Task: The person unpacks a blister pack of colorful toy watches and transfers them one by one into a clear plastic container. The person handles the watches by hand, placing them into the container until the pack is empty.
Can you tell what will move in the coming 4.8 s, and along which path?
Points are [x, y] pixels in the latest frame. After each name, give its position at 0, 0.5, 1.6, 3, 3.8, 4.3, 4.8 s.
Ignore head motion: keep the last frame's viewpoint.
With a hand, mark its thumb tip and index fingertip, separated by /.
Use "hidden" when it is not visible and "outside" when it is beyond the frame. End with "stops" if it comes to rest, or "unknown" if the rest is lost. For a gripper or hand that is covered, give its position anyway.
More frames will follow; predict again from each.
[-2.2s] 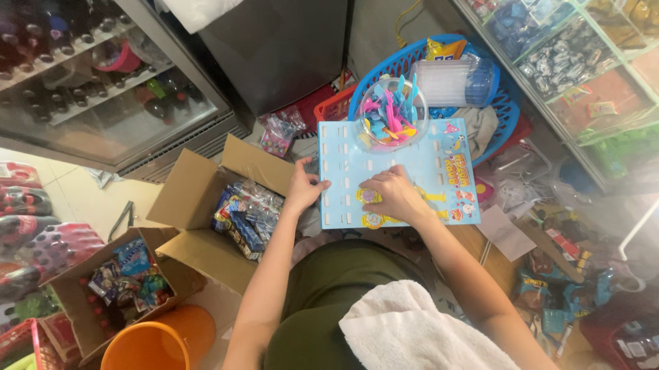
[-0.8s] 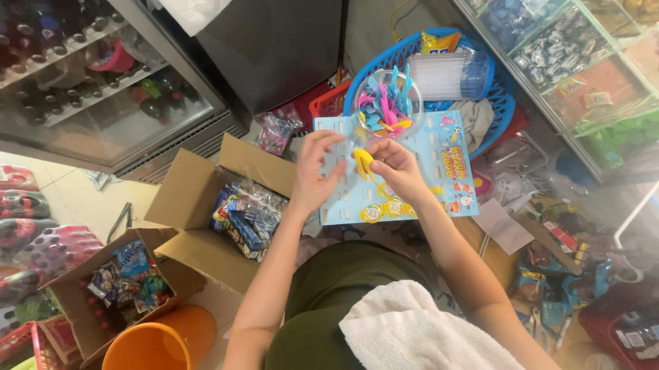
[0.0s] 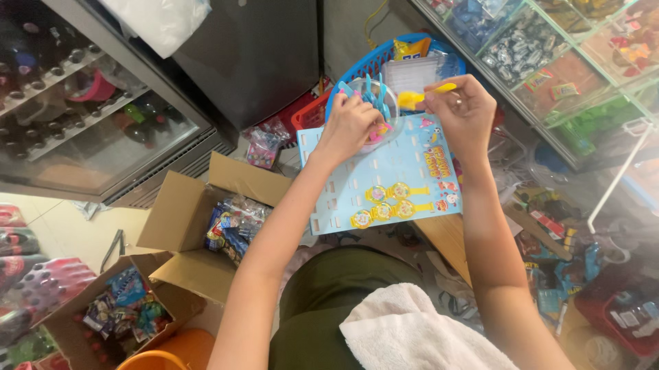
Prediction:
yellow toy watch: [411, 100] [397, 95] [380, 121] [378, 126] stops
yellow toy watch: [377, 193] [377, 193] [377, 193] [375, 194] [377, 194] [368, 194] [351, 181]
left hand: [378, 129]/[376, 125] [379, 135]/[381, 125] [361, 138]/[363, 137] [372, 207]/[379, 187] [375, 207]/[382, 186] [366, 204]/[371, 187] [352, 193]/[356, 174]
right hand: [431, 94]/[440, 86] [436, 63]/[425, 63] [382, 94]/[384, 99] [388, 188]/[384, 183] [394, 194]/[395, 179] [393, 185]/[399, 172] [391, 187]/[396, 175]

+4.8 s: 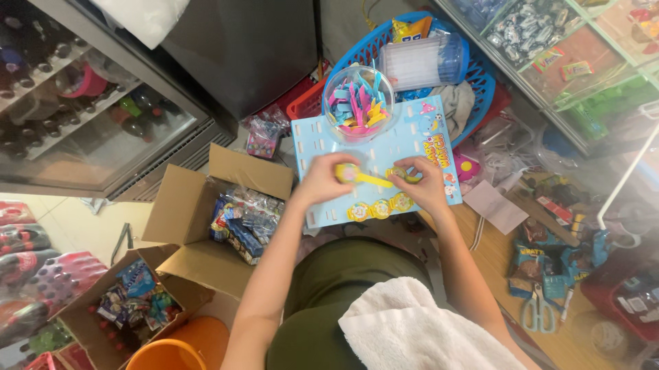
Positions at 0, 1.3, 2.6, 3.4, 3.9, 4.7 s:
yellow toy watch: [350, 174] [367, 116] hidden hidden hidden hidden
yellow toy watch: [398, 175] [398, 175] [350, 159] [368, 99] [360, 94] [357, 98]
left hand: [351, 185]/[356, 166] [355, 124]/[355, 105] [346, 169]/[346, 155] [343, 112]/[333, 97] [347, 88]/[344, 85] [364, 69]/[342, 95]
right hand: [393, 178]/[398, 166] [375, 118]/[373, 110] [401, 158]/[394, 155] [382, 81]/[383, 73] [380, 94]/[380, 89] [381, 83]/[379, 76]

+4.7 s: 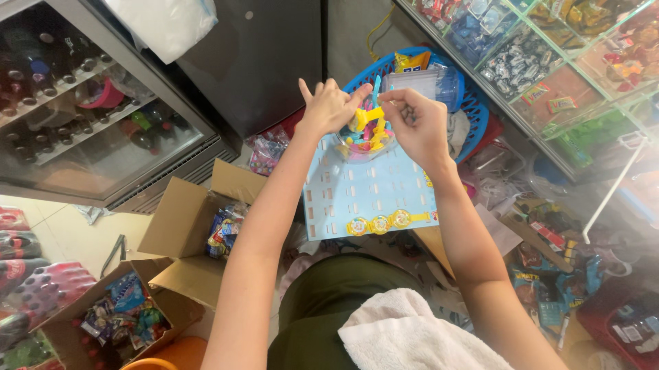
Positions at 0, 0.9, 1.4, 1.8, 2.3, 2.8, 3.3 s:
yellow toy watch: [362, 118] [359, 137] [369, 134] [377, 133] stops
left hand: [368, 93]/[347, 117] [363, 83]/[359, 120] [336, 80]/[342, 82] [361, 241]/[358, 211] [358, 235]/[359, 217] [359, 227]/[362, 213] [356, 228]/[359, 213]
right hand: [385, 105]/[383, 99] [380, 146]/[366, 142] [340, 119]/[341, 118] [387, 196]/[388, 179] [374, 233]/[374, 215] stops

